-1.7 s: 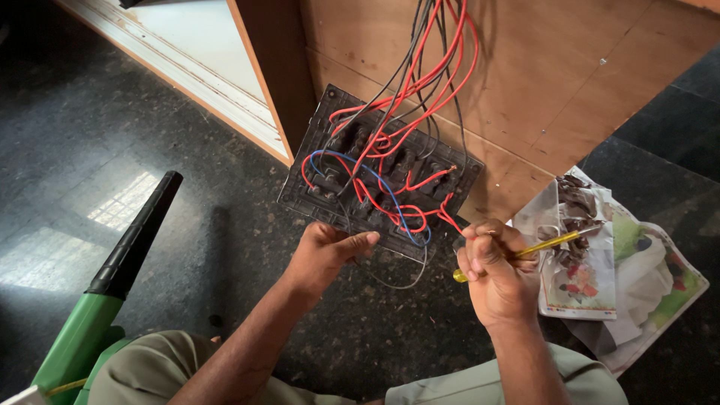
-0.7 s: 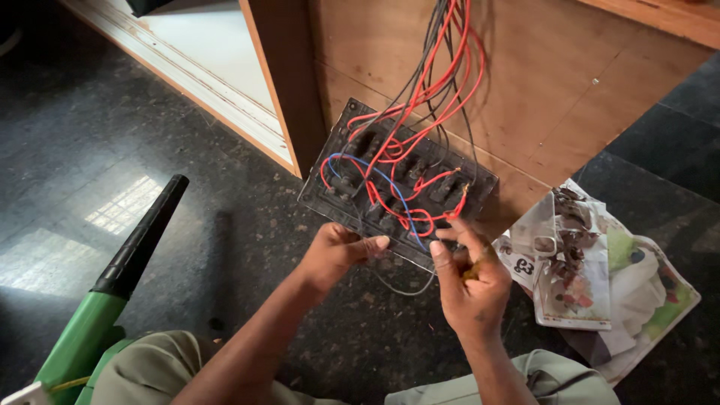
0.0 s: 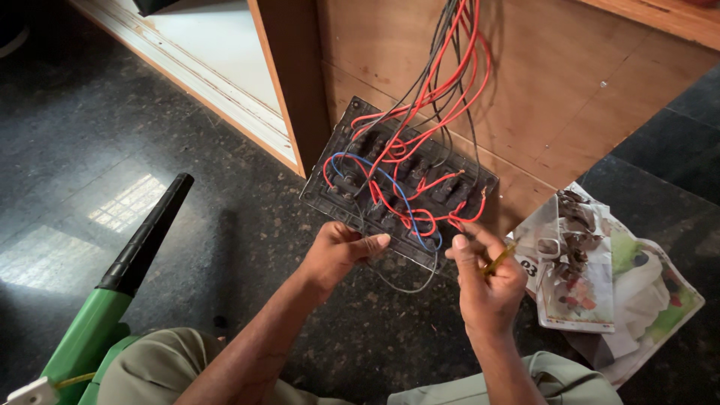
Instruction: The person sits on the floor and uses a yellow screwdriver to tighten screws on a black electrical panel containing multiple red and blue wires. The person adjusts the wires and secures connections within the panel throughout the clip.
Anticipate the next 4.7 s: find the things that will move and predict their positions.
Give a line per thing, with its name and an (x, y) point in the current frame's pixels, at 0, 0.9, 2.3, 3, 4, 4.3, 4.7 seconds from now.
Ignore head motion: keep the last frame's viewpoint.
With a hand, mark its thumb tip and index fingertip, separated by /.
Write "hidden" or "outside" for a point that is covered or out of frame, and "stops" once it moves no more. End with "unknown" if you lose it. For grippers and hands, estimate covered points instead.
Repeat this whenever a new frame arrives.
yellow screwdriver: (495, 264) (499, 263) (456, 291) (428, 300) (396, 303) (372, 315) (381, 311)
right hand: (458, 242)/(464, 225) (458, 243)/(463, 228) (425, 263)/(452, 220) (401, 272)/(440, 222) (379, 284)/(385, 234) (375, 310)/(386, 231) (366, 305)/(384, 232)

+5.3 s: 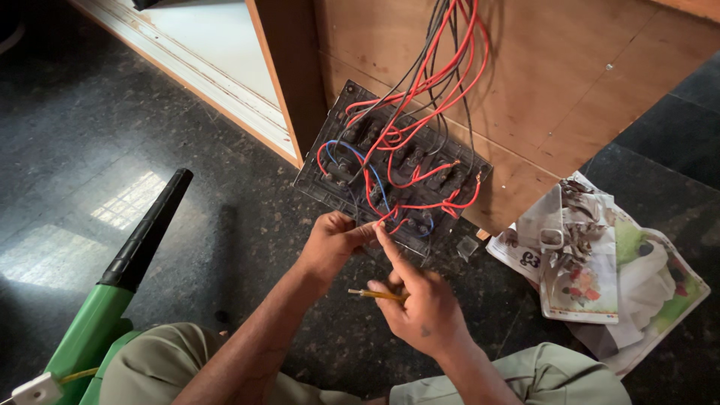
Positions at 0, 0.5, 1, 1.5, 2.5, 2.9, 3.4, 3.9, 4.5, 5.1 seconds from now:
yellow screwdriver: (393, 297) (393, 297) (423, 276) (490, 252) stops
right hand: (372, 288)/(383, 225) (373, 288)/(382, 225) (400, 260)/(408, 238) (459, 234)/(461, 229) (454, 238)/(451, 237) stops

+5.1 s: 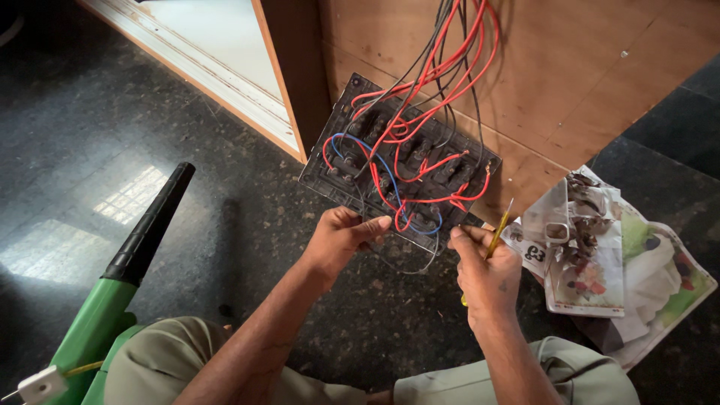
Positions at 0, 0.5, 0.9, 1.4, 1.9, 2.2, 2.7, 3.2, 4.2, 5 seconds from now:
yellow screwdriver: (493, 245) (491, 245) (492, 245) (493, 244) (493, 244) (493, 244) (497, 244) (470, 256) (478, 266) (489, 265)
right hand: (457, 233)/(454, 233) (455, 233)/(454, 235) (456, 233)/(455, 233) (456, 233)/(455, 233) (455, 234)/(454, 234) (455, 234)/(454, 234) (464, 226)/(468, 220) (441, 236)/(473, 197) (441, 242)/(481, 191) (454, 235)/(457, 238)

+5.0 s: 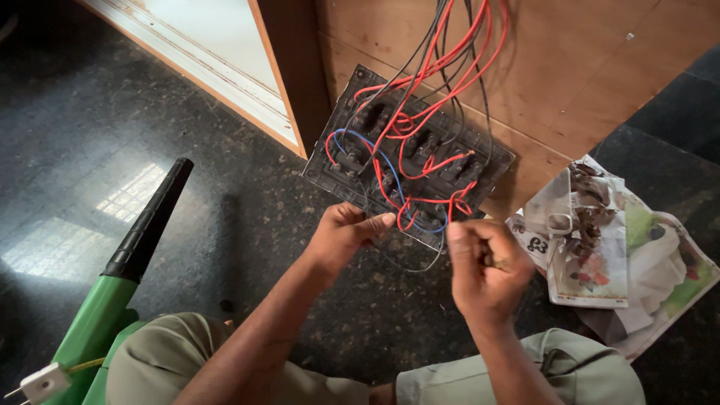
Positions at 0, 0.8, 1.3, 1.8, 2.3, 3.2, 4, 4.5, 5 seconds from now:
black electrical switch panel with wires: (407, 159) (412, 138) (418, 135) (397, 148) (389, 144) (390, 144) (402, 146) (413, 139) (417, 138)
yellow screwdriver: (491, 259) (514, 255) (515, 258) (507, 261) (500, 265) (500, 265) (506, 261) (504, 256) (498, 252)
left hand: (391, 217)/(375, 239) (376, 197)/(367, 209) (464, 192)/(467, 179) (451, 209)/(452, 198) (452, 206)/(447, 194) (452, 207)/(445, 192) (450, 209)/(452, 194) (449, 204)/(447, 191) (444, 204)/(442, 161)
right hand: (456, 229)/(459, 231) (471, 220)/(471, 210) (466, 223)/(467, 208) (459, 223)/(468, 210) (451, 227)/(460, 215) (452, 227)/(460, 216) (457, 223)/(465, 215) (454, 224)/(465, 208) (451, 226)/(454, 212)

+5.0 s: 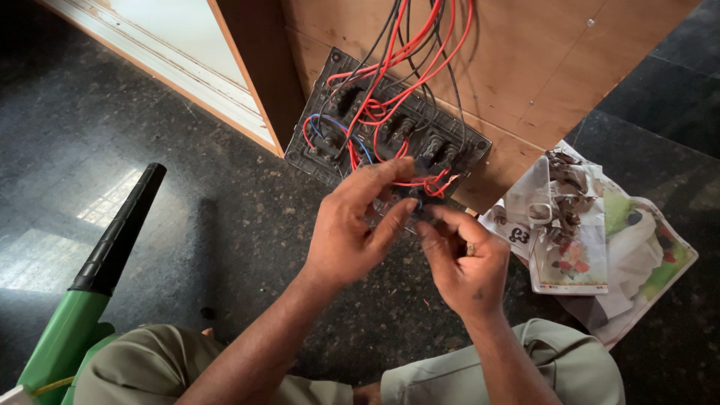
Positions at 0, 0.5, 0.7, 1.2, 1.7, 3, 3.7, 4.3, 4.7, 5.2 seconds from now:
black electrical switch panel with wires: (387, 137) (386, 134) (386, 134) (386, 134) (386, 134) (374, 159) (376, 155) stops
yellow screwdriver: (470, 250) (446, 271) (455, 262) (399, 213) (515, 228) (491, 209) (479, 201) stops
left hand: (410, 205)/(407, 161) (416, 242)/(426, 213) (416, 303)/(426, 248) (383, 253)/(383, 239) (266, 118)/(258, 104) (276, 130)/(308, 166) (285, 134)/(319, 166) stops
right hand: (422, 226)/(426, 211) (479, 248)/(437, 219) (519, 249)/(467, 198) (397, 251)/(400, 229) (515, 225)/(516, 219) (468, 199)/(454, 179) (456, 190)/(447, 174) stops

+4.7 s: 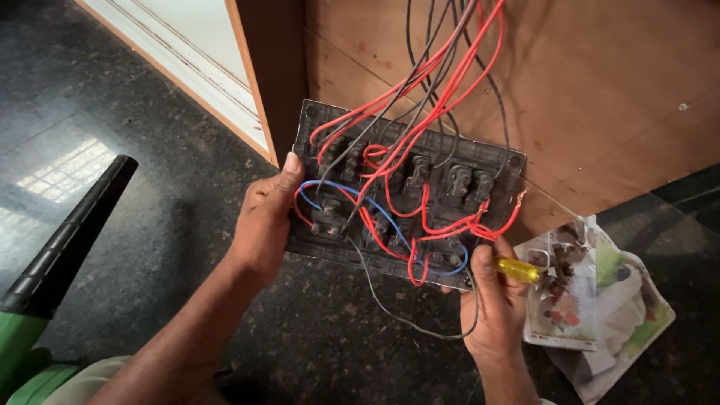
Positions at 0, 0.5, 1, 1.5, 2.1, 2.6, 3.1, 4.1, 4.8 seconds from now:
right hand: (485, 252)/(472, 225) (482, 252)/(471, 225) (481, 251)/(464, 228) (480, 251)/(471, 217) (479, 252)/(465, 227) (478, 249)/(465, 225) (479, 252)/(464, 228) stops

